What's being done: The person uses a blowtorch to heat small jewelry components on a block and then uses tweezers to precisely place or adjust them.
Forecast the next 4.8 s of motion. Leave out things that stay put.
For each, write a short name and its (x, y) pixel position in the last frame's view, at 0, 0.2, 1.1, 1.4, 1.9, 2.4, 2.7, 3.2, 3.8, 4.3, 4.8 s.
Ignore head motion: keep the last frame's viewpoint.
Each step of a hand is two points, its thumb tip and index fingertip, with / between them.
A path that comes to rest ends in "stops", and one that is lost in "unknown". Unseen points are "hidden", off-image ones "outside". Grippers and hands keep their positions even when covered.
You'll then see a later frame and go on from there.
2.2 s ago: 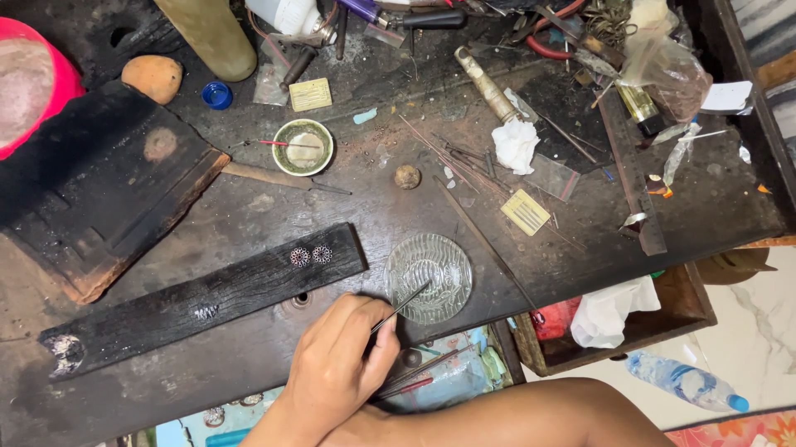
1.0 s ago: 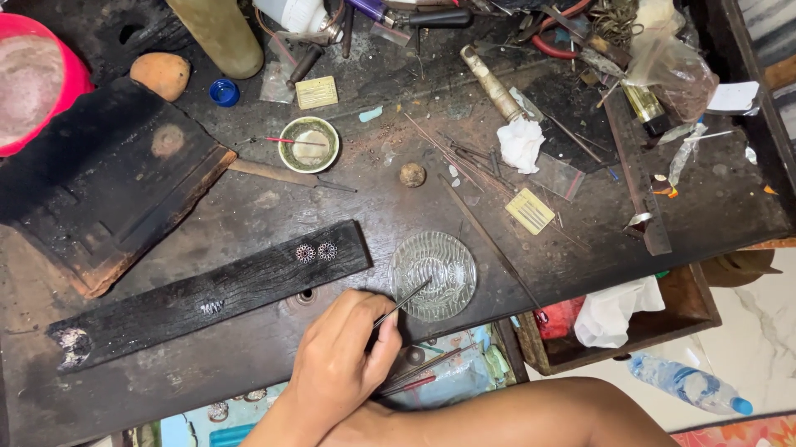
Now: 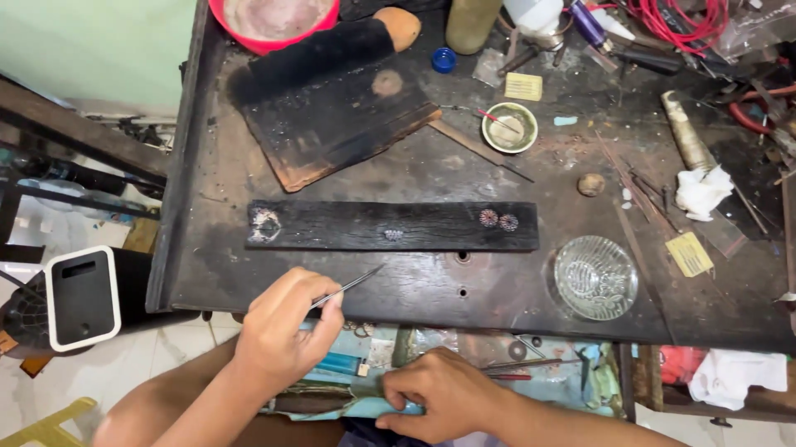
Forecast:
metal tweezers: (346, 287) (343, 287) (304, 290) (304, 299) (308, 311) (323, 304) (334, 300) (336, 298) (338, 297) (338, 296) (327, 286)
left hand: (332, 296)/(337, 294) (329, 295)/(331, 293) (308, 284)/(310, 286) (316, 294)/(312, 298) (328, 302)/(322, 305) (333, 300)/(326, 303) (340, 300)/(340, 296) (342, 299)/(342, 293) (343, 298)/(343, 292) (344, 298)/(344, 292) (339, 283)/(333, 281)
right hand: (378, 420)/(406, 407) (373, 418)/(406, 407) (339, 387)/(361, 377) (347, 351)/(367, 347) (348, 358)/(363, 349) (349, 356)/(348, 320) (358, 340)/(352, 303) (359, 338)/(352, 301) (360, 338)/(353, 301) (360, 338)/(353, 301) (357, 340)/(359, 287)

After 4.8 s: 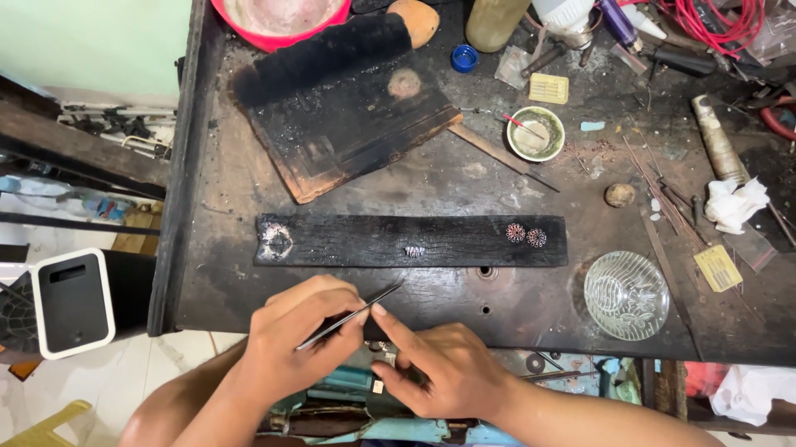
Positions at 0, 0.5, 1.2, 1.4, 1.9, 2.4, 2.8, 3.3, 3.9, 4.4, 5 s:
metal tweezers: (351, 315) (355, 281) (358, 278) (358, 278) (359, 279) (361, 278) (361, 278) (361, 278) (354, 289) (391, 313) (384, 320)
left hand: (364, 312)/(357, 309) (367, 277)/(365, 277) (373, 273)/(370, 273) (372, 273)/(372, 273) (374, 273)/(372, 273) (373, 274)/(370, 275) (373, 274)/(370, 275) (374, 273)/(372, 273) (367, 283)/(365, 285) (391, 335)/(377, 322) (163, 193)/(164, 186)
right hand: (378, 365)/(382, 311) (373, 363)/(382, 283) (373, 360)/(384, 280) (373, 360)/(384, 280) (373, 360)/(382, 281) (373, 360)/(382, 281) (373, 360)/(382, 281) (373, 361)/(382, 281) (375, 366)/(383, 294) (377, 411)/(396, 401) (377, 422)/(392, 416)

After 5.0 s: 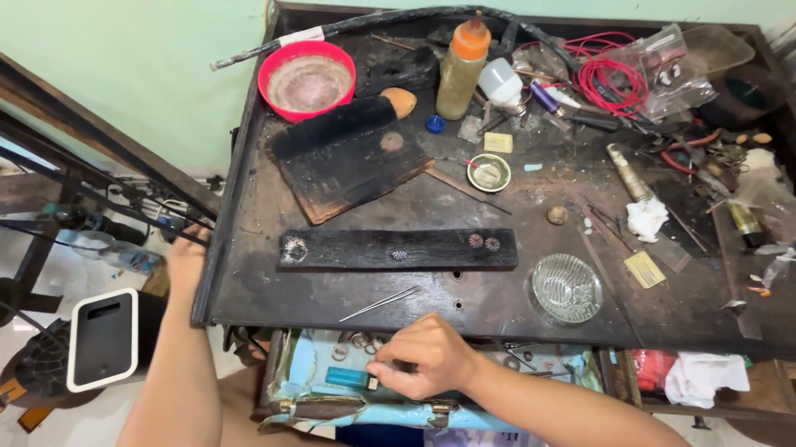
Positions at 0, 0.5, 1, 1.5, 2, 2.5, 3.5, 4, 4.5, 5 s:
metal tweezers: (379, 304) (379, 304) (379, 304) (379, 304) (379, 304) (379, 304) (379, 304) (407, 333) (467, 287) (441, 261)
blowtorch with bent black nozzle: hidden (195, 182) (165, 385) (419, 346) (438, 353) (430, 369) (353, 353) (367, 348) stops
turquoise lighter: (350, 377) (350, 377) (350, 377) (355, 374) (370, 386) (421, 322) (358, 371) stops
left hand: (205, 229)/(205, 225) (182, 245)/(190, 245) (242, 441)/(250, 436) (352, 383)/(347, 382) (378, 367)/(370, 371) (415, 304)/(425, 336) (348, 420)/(342, 394) (364, 410)/(363, 392) (362, 407)/(355, 393) (361, 407)/(354, 390)
right hand: (368, 365)/(380, 366) (364, 386)/(379, 384) outside/(272, 405) (423, 435)/(412, 406) (437, 445)/(451, 381) outside/(444, 387) (359, 372)/(359, 314) (385, 364)/(385, 355) (460, 319)/(460, 314) (459, 286)/(455, 274)

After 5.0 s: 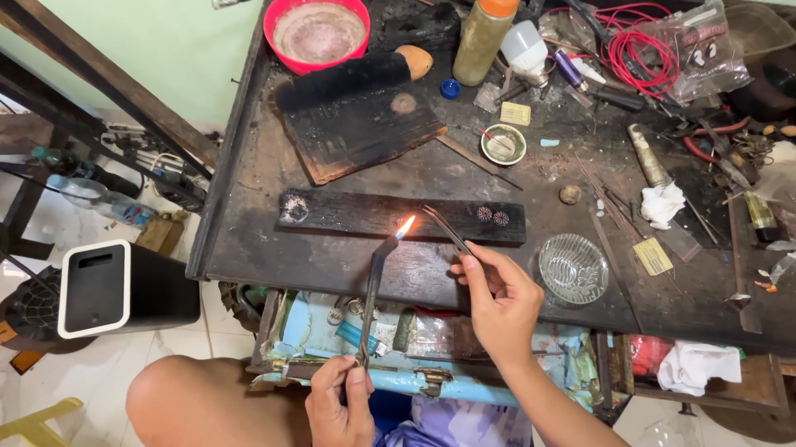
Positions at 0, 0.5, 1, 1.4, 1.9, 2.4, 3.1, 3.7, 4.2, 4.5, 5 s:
metal tweezers: (450, 233) (442, 244) stops

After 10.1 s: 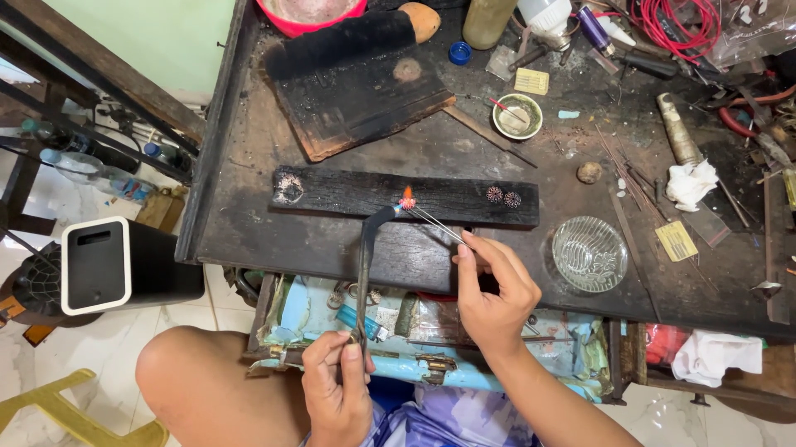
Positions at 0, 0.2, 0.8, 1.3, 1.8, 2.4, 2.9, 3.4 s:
blowtorch with bent black nozzle: (361, 289) (362, 289) (364, 289) (363, 289) (359, 289) (362, 289) (354, 293) (296, 284)
left hand: (352, 353)/(347, 335) (353, 353)/(348, 335) (354, 352)/(349, 335) (353, 352)/(348, 335) (350, 353)/(345, 338) (352, 352)/(347, 336) (345, 355)/(339, 342) (301, 342)/(291, 335)

